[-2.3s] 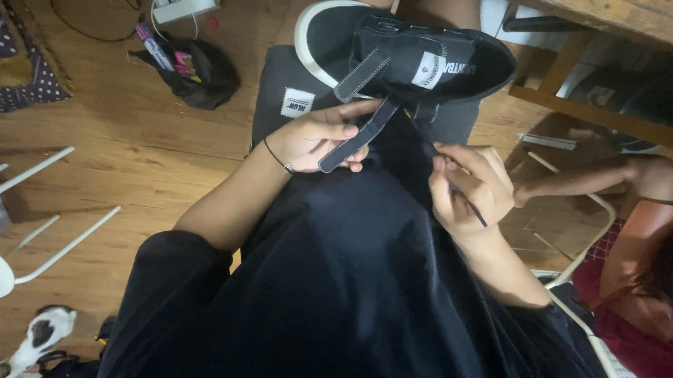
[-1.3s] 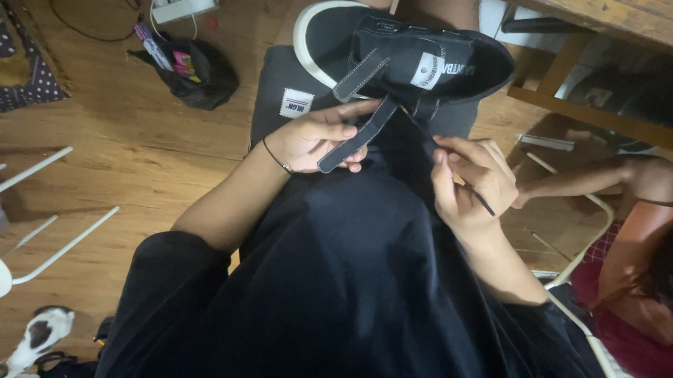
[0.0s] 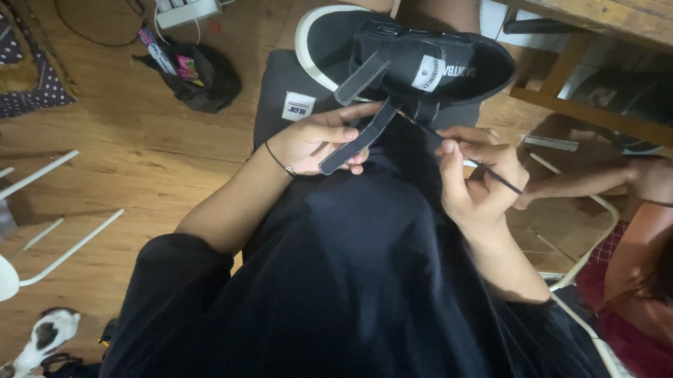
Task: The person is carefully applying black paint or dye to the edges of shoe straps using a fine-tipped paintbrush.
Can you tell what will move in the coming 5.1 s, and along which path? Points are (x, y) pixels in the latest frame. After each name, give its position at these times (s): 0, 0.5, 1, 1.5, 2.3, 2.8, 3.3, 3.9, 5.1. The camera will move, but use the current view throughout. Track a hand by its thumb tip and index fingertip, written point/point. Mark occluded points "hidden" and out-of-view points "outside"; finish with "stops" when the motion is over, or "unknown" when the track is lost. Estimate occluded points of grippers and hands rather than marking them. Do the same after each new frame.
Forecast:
thin black paintbrush: (460, 151) (458, 150) (459, 147) (463, 155) (461, 158) (460, 161) (458, 159) (449, 163) (450, 164)
right hand: (448, 136)/(455, 148) (446, 134)/(454, 148) (449, 130)/(458, 144) (451, 138)/(461, 154) (449, 143)/(459, 156) (449, 145)/(458, 157) (446, 144)/(458, 160) (437, 147)/(446, 164) (439, 146)/(448, 164)

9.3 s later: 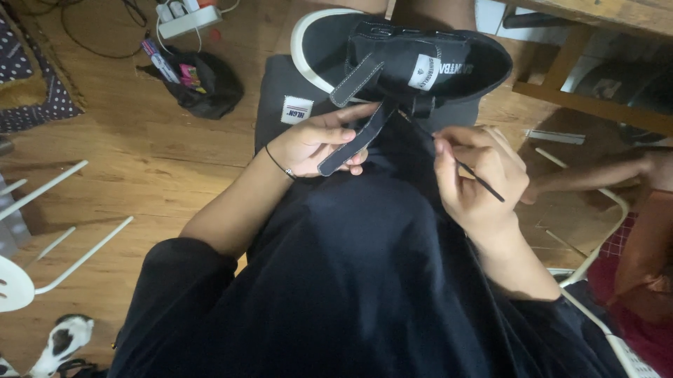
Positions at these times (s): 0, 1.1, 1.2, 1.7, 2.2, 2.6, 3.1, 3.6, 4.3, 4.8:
black canvas sneaker with straps: (404, 62) (403, 61) (404, 61) (409, 64) (404, 58) (392, 74) (418, 109) (446, 185) (448, 145) (414, 145)
thin black paintbrush: (451, 155) (599, 187) (600, 126) (546, 96) (526, 77) (526, 103) (578, 126) (663, 165) (628, 188) (590, 179)
left hand: (352, 137)/(381, 105) (352, 136)/(383, 106) (353, 135)/(384, 106) (356, 135)/(386, 101) (360, 139)/(387, 102) (359, 154)/(387, 113) (379, 252)/(423, 210) outside/(426, 356) (376, 330)/(435, 296) (364, 296)/(414, 252)
right hand: (436, 137)/(449, 157) (585, 190)/(582, 173) (602, 185)/(580, 156) (533, 94)/(543, 69) (531, 85)/(530, 64) (524, 108)/(525, 86) (515, 132)/(589, 118) (551, 155)/(630, 144) (566, 174)/(642, 175) (527, 164)/(597, 160)

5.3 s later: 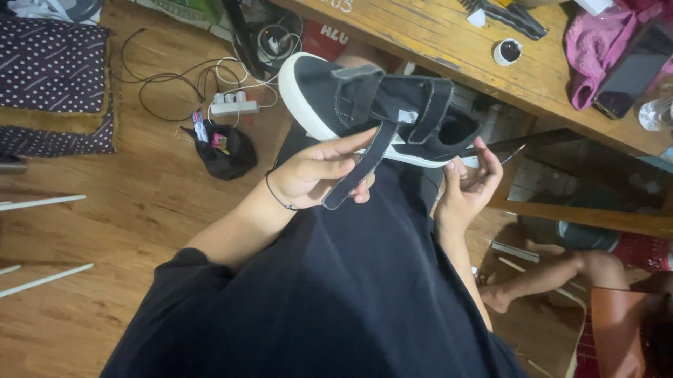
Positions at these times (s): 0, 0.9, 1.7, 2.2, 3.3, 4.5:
black canvas sneaker with straps: (383, 113) (370, 104) (366, 104) (392, 108) stops
thin black paintbrush: (494, 171) (511, 178) (491, 164) (488, 170) (481, 166) (480, 165)
left hand: (351, 168)/(383, 131) (349, 151)/(378, 115) (355, 133)/(375, 117) (363, 132)/(384, 122) (364, 130)/(365, 134) (356, 137)/(364, 132)
right hand: (454, 162)/(489, 153) (478, 166)/(510, 158) (462, 154)/(484, 147) (463, 159)/(483, 155) (469, 159)/(475, 154) (472, 158)/(477, 153)

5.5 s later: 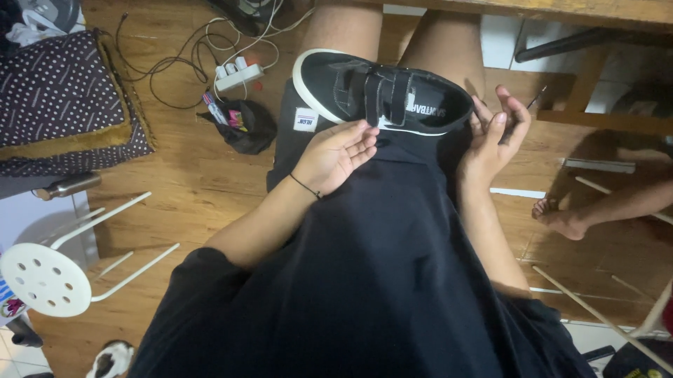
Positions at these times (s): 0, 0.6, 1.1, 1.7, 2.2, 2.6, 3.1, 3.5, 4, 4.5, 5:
black canvas sneaker with straps: (383, 94) (382, 97) (378, 91) (376, 88) (381, 93) (381, 93) (381, 92) (380, 94) (381, 92) (387, 108) outside
thin black paintbrush: (515, 119) (512, 130) (466, 108) (463, 100) (555, 118) (582, 124) (539, 114) (512, 108) (502, 102) (546, 136) outside
left hand: (363, 124)/(368, 126) (366, 116)/(370, 125) (366, 114)/(369, 123) (366, 110)/(371, 118) (343, 112)/(353, 121) (318, 56)/(328, 81) (337, 71)/(323, 78) (326, 123)/(331, 110) (312, 128)/(311, 123) (288, 157)/(289, 155) (197, 25)/(206, 22)
right hand: (506, 114)/(511, 102) (409, 135)/(453, 118) (377, 115)/(412, 92) (385, 109)/(411, 82) (450, 113)/(508, 92) (490, 112)/(536, 99) (464, 116)/(505, 95) (435, 139)/(491, 95) (427, 135)/(480, 91) (438, 150)/(518, 116) (419, 43)/outside

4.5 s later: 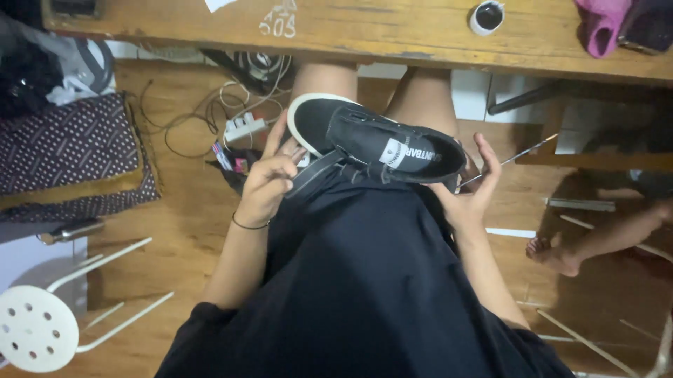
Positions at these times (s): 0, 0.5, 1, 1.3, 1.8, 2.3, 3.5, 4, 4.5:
black canvas sneaker with straps: (376, 143) (336, 45) (334, 10) (337, 11) (343, 10) (344, 10) (337, 20) (330, 9) (333, 9)
thin black paintbrush: (508, 161) (501, 43) outside (490, 5) (484, 3) outside (530, 138) (583, 163) (564, 27)
left hand: (293, 183)/(295, 180) (228, 79)/(235, 77) (241, 43)/(246, 39) (233, 36)/(231, 38) (268, 86)/(268, 40) (283, 57)/(294, 33) (307, 75)/(306, 32) (310, 66)/(310, 32) (310, 69)/(309, 30)
right hand: (422, 177)/(483, 146) (397, 90)/(462, 28) (392, 48)/outside (394, 54)/outside (393, 50)/outside (392, 49)/outside (517, 116)/(532, 94) (591, 192)/(589, 143) (569, 24)/(585, 31)

